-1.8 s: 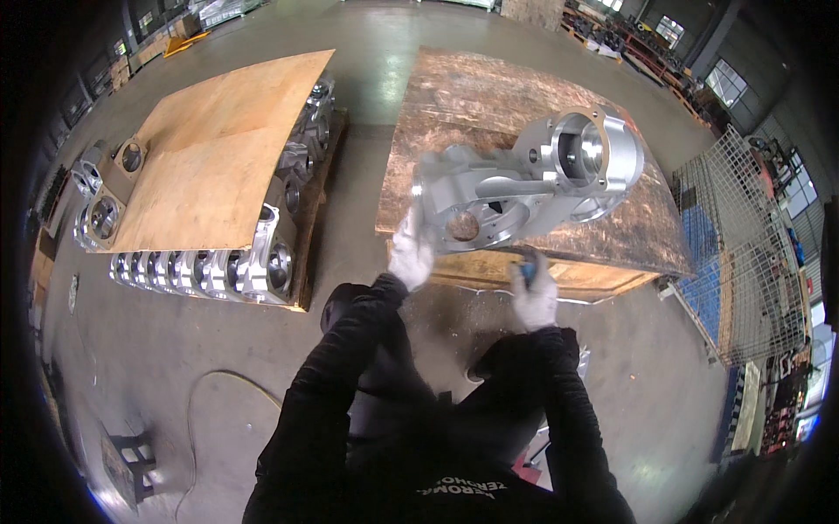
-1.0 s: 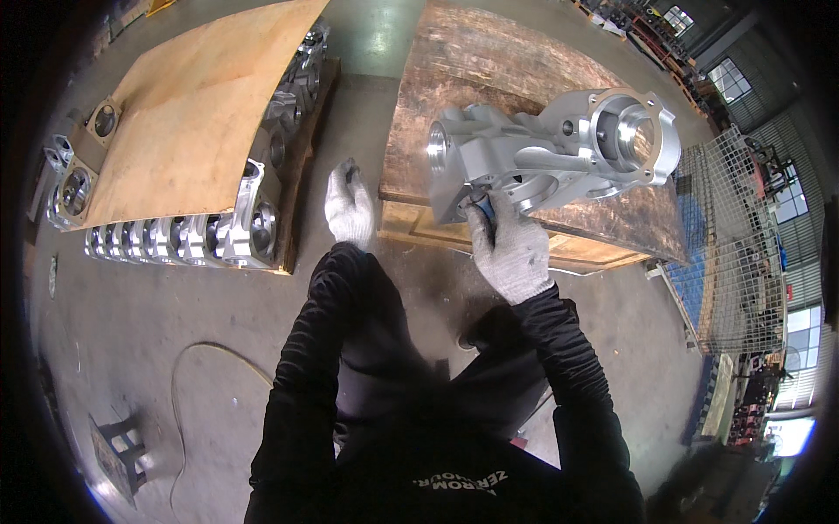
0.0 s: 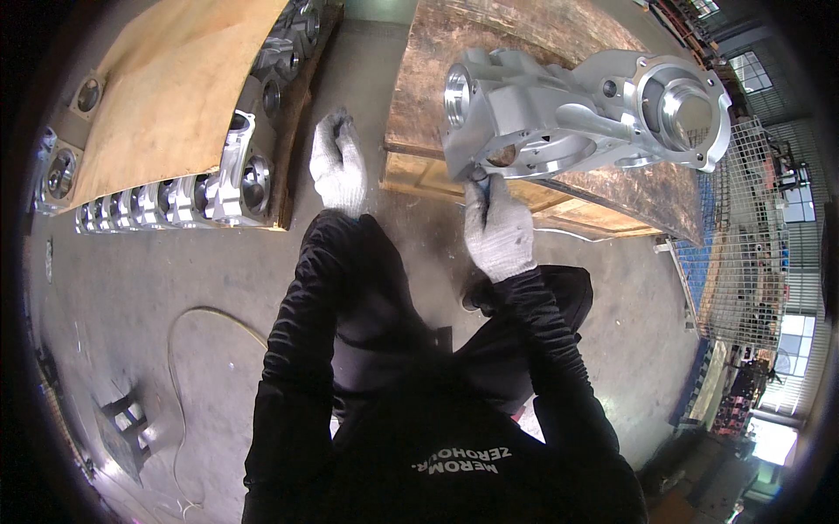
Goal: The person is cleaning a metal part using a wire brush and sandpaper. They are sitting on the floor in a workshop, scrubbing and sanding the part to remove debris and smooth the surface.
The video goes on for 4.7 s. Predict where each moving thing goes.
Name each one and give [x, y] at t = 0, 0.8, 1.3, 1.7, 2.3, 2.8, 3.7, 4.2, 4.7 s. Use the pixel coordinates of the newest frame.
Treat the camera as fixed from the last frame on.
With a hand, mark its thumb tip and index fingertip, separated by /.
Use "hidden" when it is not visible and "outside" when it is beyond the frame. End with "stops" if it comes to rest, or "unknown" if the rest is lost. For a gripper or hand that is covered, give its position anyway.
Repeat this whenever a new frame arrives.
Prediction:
large silver cast metal housing: [577, 115] [577, 115] [577, 115] [576, 121] [582, 122] [584, 117] [476, 138] [510, 119] [525, 127]
small blue-handled scraping tool: [482, 186] [526, 209] [523, 189] [497, 195] [440, 181] [521, 136] hidden hidden [594, 169]
left hand: [344, 128]/[342, 117] [442, 127]/[444, 94] [467, 134]/[480, 126] [567, 74]/[555, 57] [565, 66]/[564, 51] [556, 54]/[561, 41] [539, 49]/[557, 41] [551, 51]/[562, 45] [550, 54]/[563, 48]
right hand: [473, 188]/[483, 184] [519, 208]/[526, 207] [517, 186]/[523, 181] [493, 188]/[498, 196] [429, 182]/[436, 189] [524, 155]/[518, 173] [526, 125]/[527, 114] [581, 158]/[572, 149] [594, 170]/[590, 164]

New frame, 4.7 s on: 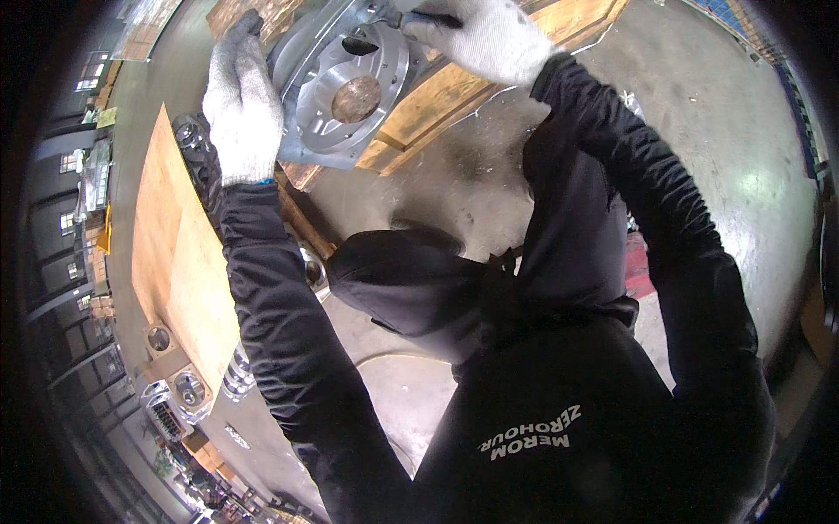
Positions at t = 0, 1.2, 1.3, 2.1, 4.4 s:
large silver cast metal housing: [351, 65] outside outside outside hidden
small blue-handled scraping tool: [426, 20] [543, 103] [564, 104] [490, 65] [501, 53]
left hand: [247, 46]/[253, 21] [298, 78]/[262, 40] [288, 85]/[258, 44] unknown
right hand: [418, 25]/[426, 18] [528, 100]/[531, 82] [539, 100]/[542, 84] [482, 62]/[497, 67] [495, 53]/[500, 58]

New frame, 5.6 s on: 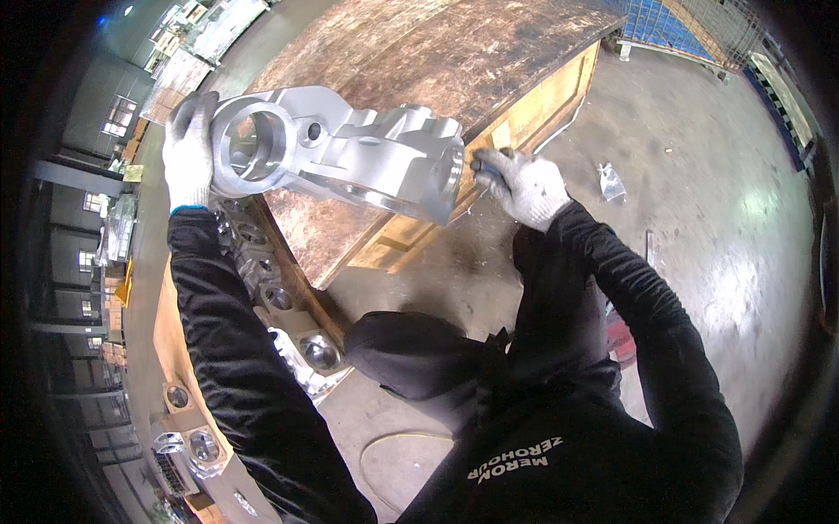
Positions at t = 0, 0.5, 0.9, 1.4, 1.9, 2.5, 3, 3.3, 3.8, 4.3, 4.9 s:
large silver cast metal housing: [334, 151] [336, 155] [336, 152] [338, 152] [337, 155] [313, 162] [301, 164] [296, 171] [324, 165] [310, 161] [305, 177]
small blue-handled scraping tool: [485, 168] [482, 195] [456, 223] [488, 114] [479, 208] [336, 123] [322, 106] [314, 95] [299, 76] [319, 131] [409, 135]
left hand: [205, 107]/[206, 98] [195, 109]/[207, 96] [199, 104]/[213, 95] [194, 106]/[202, 97] [200, 111]/[212, 102] [217, 101]/[227, 95] [224, 90]/[227, 87] [223, 94]/[227, 91] [214, 101]/[224, 95] [203, 130]/[202, 123] [194, 122]/[188, 130]
right hand: [483, 178]/[482, 157] [473, 199]/[478, 189] [461, 230]/[471, 219] [479, 136]/[483, 126] [472, 212]/[469, 200] [335, 129]/[322, 105] [326, 193]/[319, 159] [256, 200]/[268, 176] [290, 95]/[296, 78] [326, 151]/[332, 126] [407, 137]/[406, 143]

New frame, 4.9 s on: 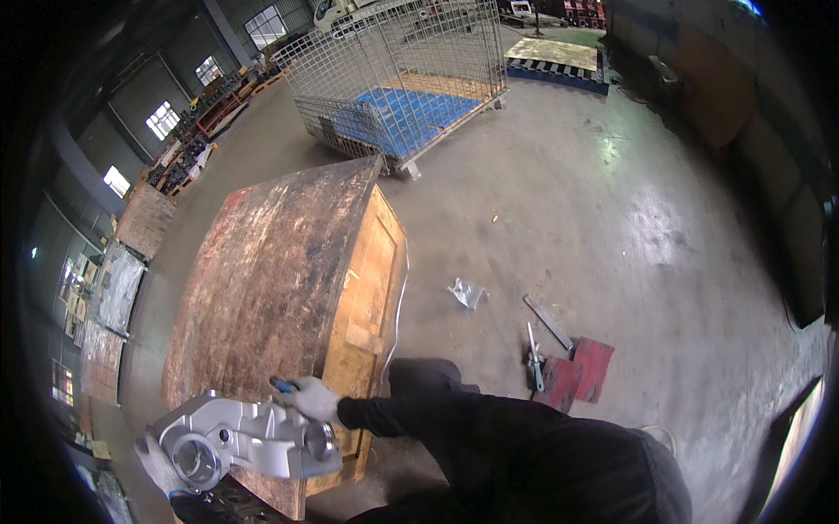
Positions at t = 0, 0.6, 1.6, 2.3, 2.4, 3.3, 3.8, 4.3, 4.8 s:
large silver cast metal housing: [243, 439] [241, 407] [239, 417] [239, 408] [238, 407] [236, 422] [240, 417] [249, 427] [248, 425]
small blue-handled scraping tool: [283, 386] [340, 433] [320, 423] [342, 463] [342, 461] [337, 444] [359, 415] [333, 395] [323, 402]
left hand: [145, 421]/[143, 425] [148, 375]/[148, 368] [146, 374]/[143, 368] [147, 367]/[137, 359] [151, 364]/[141, 353] [146, 376]/[138, 362] [176, 365]/[170, 371] [166, 369]/[150, 349] [151, 368]/[142, 358]
right hand: [281, 391]/[287, 390] [334, 452]/[326, 426] [325, 425]/[306, 412] [341, 467]/[339, 458] [337, 461]/[339, 458] [331, 454]/[330, 446] [357, 424]/[350, 412] [331, 402]/[320, 391] [328, 407]/[315, 396]

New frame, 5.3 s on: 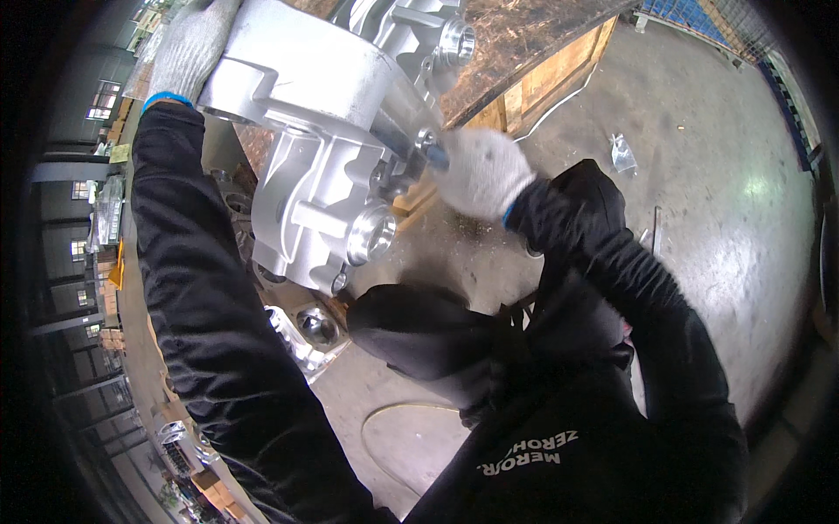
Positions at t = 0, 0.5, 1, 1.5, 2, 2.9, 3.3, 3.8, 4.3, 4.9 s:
large silver cast metal housing: [334, 118] [338, 131] [358, 111] [348, 116] [346, 110] [353, 107] [358, 106] [351, 101] [365, 96] [329, 109]
small blue-handled scraping tool: [435, 156] [463, 125] [496, 129] [504, 61] [482, 78] [502, 75] outside [517, 115] [521, 92] [516, 199]
left hand: outside outside outside outside/[224, 2] outside/[226, 4] outside/[233, 5] outside/[219, 13] [250, 21]/[221, 10] [251, 19]/[226, 2] [262, 196]/[228, 204]
right hand: [440, 165]/[449, 155] [460, 120]/[473, 123] [480, 133]/[479, 116] [502, 68]/[503, 50] [488, 86]/[488, 75] [492, 80]/[489, 71] outside [495, 118]/[491, 105] [518, 101]/[510, 75] [503, 205]/[495, 178]

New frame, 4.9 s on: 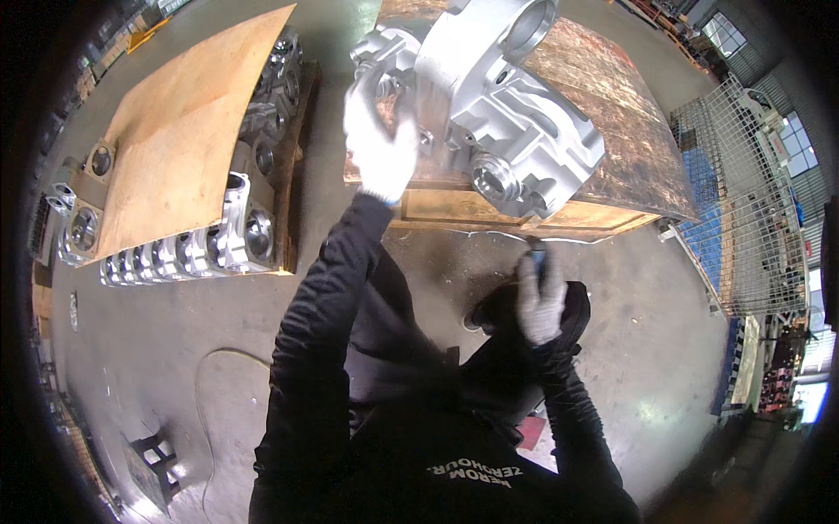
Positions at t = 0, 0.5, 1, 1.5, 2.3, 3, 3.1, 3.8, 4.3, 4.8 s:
large silver cast metal housing: [478, 105] [478, 105] [478, 105] [478, 105] [478, 105] [478, 105] [478, 105] [512, 117] [482, 111] [482, 114]
small blue-handled scraping tool: [539, 262] [449, 201] [447, 199] [457, 176] [456, 179] [454, 174] [463, 190] [579, 221] [537, 229] [518, 239]
left hand: [412, 93]/[381, 67] [338, 173]/[322, 155] [324, 177]/[312, 160] [328, 178]/[317, 161] [329, 180]/[319, 164] [330, 179]/[321, 165] [332, 178]/[324, 164] [526, 16]/outside outside outside
right hand: [530, 259]/[535, 239] [468, 171]/[456, 168] [469, 169]/[460, 165] [466, 166]/[454, 165] [462, 173]/[454, 170] [451, 174]/[444, 171] [468, 187]/[465, 176] [570, 219]/[572, 207] [533, 233]/[537, 222] [518, 251]/[522, 250]

